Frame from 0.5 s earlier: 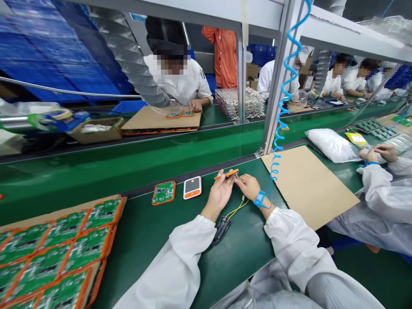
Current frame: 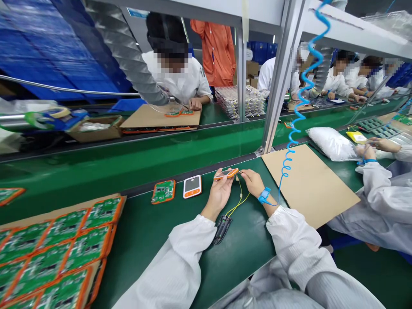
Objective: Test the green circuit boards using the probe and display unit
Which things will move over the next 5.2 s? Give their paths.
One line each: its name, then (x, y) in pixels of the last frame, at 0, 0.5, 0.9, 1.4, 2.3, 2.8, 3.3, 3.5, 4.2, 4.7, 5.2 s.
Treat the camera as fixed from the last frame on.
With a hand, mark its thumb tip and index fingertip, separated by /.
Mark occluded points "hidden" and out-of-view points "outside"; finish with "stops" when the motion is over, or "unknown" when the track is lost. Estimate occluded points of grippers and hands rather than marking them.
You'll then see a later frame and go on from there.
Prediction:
black battery holder with yellow probe wires: (223, 228) (228, 213) (229, 210) stops
left hand: (226, 176)/(223, 169) (238, 186)/(223, 164) (236, 184)/(220, 164) (236, 183)/(220, 164) (238, 184)/(223, 165) (237, 184)/(224, 164) (236, 185)/(224, 164) stops
right hand: (242, 173)/(237, 174) (246, 170)/(239, 166) (248, 170)/(244, 163) (247, 170)/(242, 168) (236, 172)/(234, 174) (237, 172)/(235, 174) (237, 173)/(235, 175) (237, 174)/(234, 174) (235, 178)/(233, 173) (239, 173)/(237, 177) (246, 171)/(244, 167)

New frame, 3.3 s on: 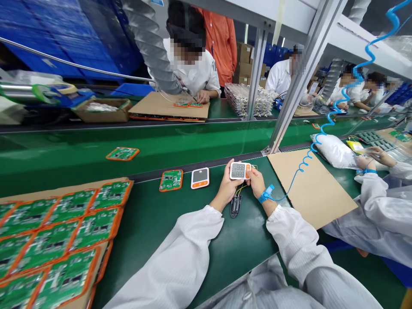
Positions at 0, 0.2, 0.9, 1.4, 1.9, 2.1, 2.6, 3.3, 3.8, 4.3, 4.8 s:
black battery holder with yellow probe wires: (236, 205) (236, 206) (236, 205) (236, 205) (237, 205) (235, 207) (229, 215) (233, 210) (233, 209) (232, 211) (227, 215)
orange-edged display unit with green circuit board: (240, 171) (240, 171) (238, 170) (241, 172) (239, 172) (237, 172) (239, 174) hidden outside outside hidden
left hand: (245, 181)/(234, 160) (244, 180)/(233, 160) (243, 180)/(231, 160) (245, 182)/(235, 161) (242, 182)/(233, 161) (236, 173)/(232, 161) (234, 172)/(238, 166) unknown
right hand: (246, 169)/(243, 171) (246, 170)/(242, 170) (244, 173)/(241, 169) (248, 170)/(245, 173) (254, 168)/(252, 164) (250, 170)/(246, 170) (247, 172)/(245, 171) (246, 174)/(249, 172) (245, 174)/(248, 172) (244, 175)/(247, 173) (243, 174)/(242, 174)

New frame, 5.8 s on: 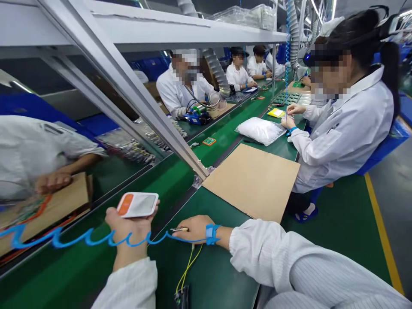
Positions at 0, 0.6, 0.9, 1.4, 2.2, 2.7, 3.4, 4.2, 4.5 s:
black battery holder with yellow probe wires: (183, 297) outside outside outside outside (177, 302) (174, 293) (173, 289) (177, 287)
orange-edged display unit with green circuit board: (138, 205) (138, 276) (140, 283) (139, 285) (136, 295) (127, 284) (134, 262) (137, 259) (143, 255)
orange-edged display unit with green circuit board: hidden hidden hidden hidden hidden hidden outside (16, 301) (116, 235)
left hand: (116, 205)/(137, 196) (138, 247)/(159, 237) (147, 245)/(165, 238) (150, 246)/(173, 237) (158, 250)/(164, 235) (96, 259)/(122, 240) outside (33, 294)/outside (115, 245)/(102, 245)
right hand: (172, 235)/(177, 235) (170, 246)/(178, 247) (169, 254)/(181, 254) (168, 247)/(169, 248) (169, 251)/(163, 248) (157, 248)/(163, 258) (166, 231)/(169, 244) (167, 228)/(173, 239) (170, 226)/(173, 235)

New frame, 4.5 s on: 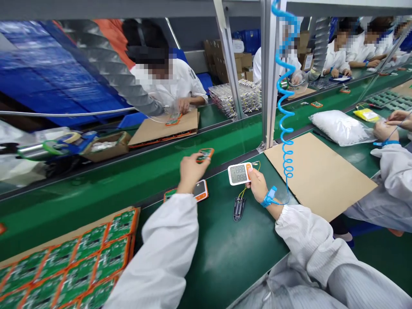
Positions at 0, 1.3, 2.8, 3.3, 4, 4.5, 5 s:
black battery holder with yellow probe wires: (239, 208) (238, 207) (238, 208) (238, 210) (237, 222) (243, 213) (244, 211)
orange-edged display unit with green circuit board: (241, 173) (234, 176) (236, 177) (236, 177) (233, 177) outside outside
orange-edged display unit with green circuit board: (205, 155) hidden hidden hidden (231, 175) stops
left hand: (208, 160)/(202, 156) (232, 181)/(230, 174) (235, 182)/(231, 176) (232, 183)/(230, 175) (230, 180)/(234, 181) outside outside
right hand: (250, 167)/(243, 174) (238, 176)/(238, 178) (242, 172)/(242, 180) (250, 168)/(247, 167) (245, 177)/(244, 176) stops

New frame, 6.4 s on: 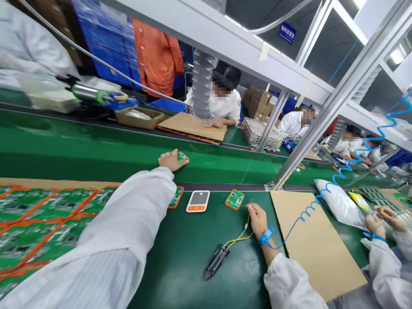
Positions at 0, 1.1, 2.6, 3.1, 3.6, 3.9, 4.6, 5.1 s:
black battery holder with yellow probe wires: (218, 259) (210, 272) (222, 258) (225, 252) stops
orange-edged display unit with green circuit board: (182, 157) (241, 201) (251, 211) stops
left hand: (196, 158)/(186, 150) (242, 203)/(238, 203) (249, 226)/(243, 198) (251, 223)/(242, 195) stops
right hand: (248, 206)/(245, 210) (246, 207)/(244, 216) (259, 208)/(250, 209) (257, 207)/(248, 208) (254, 210)/(248, 206) stops

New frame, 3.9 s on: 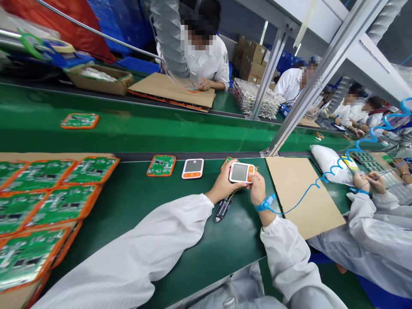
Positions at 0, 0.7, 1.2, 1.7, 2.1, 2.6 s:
right hand: (249, 173)/(244, 172) (250, 173)/(244, 172) (249, 173)/(244, 172) (258, 170)/(252, 171) (250, 172)/(246, 176) (250, 172)/(244, 174)

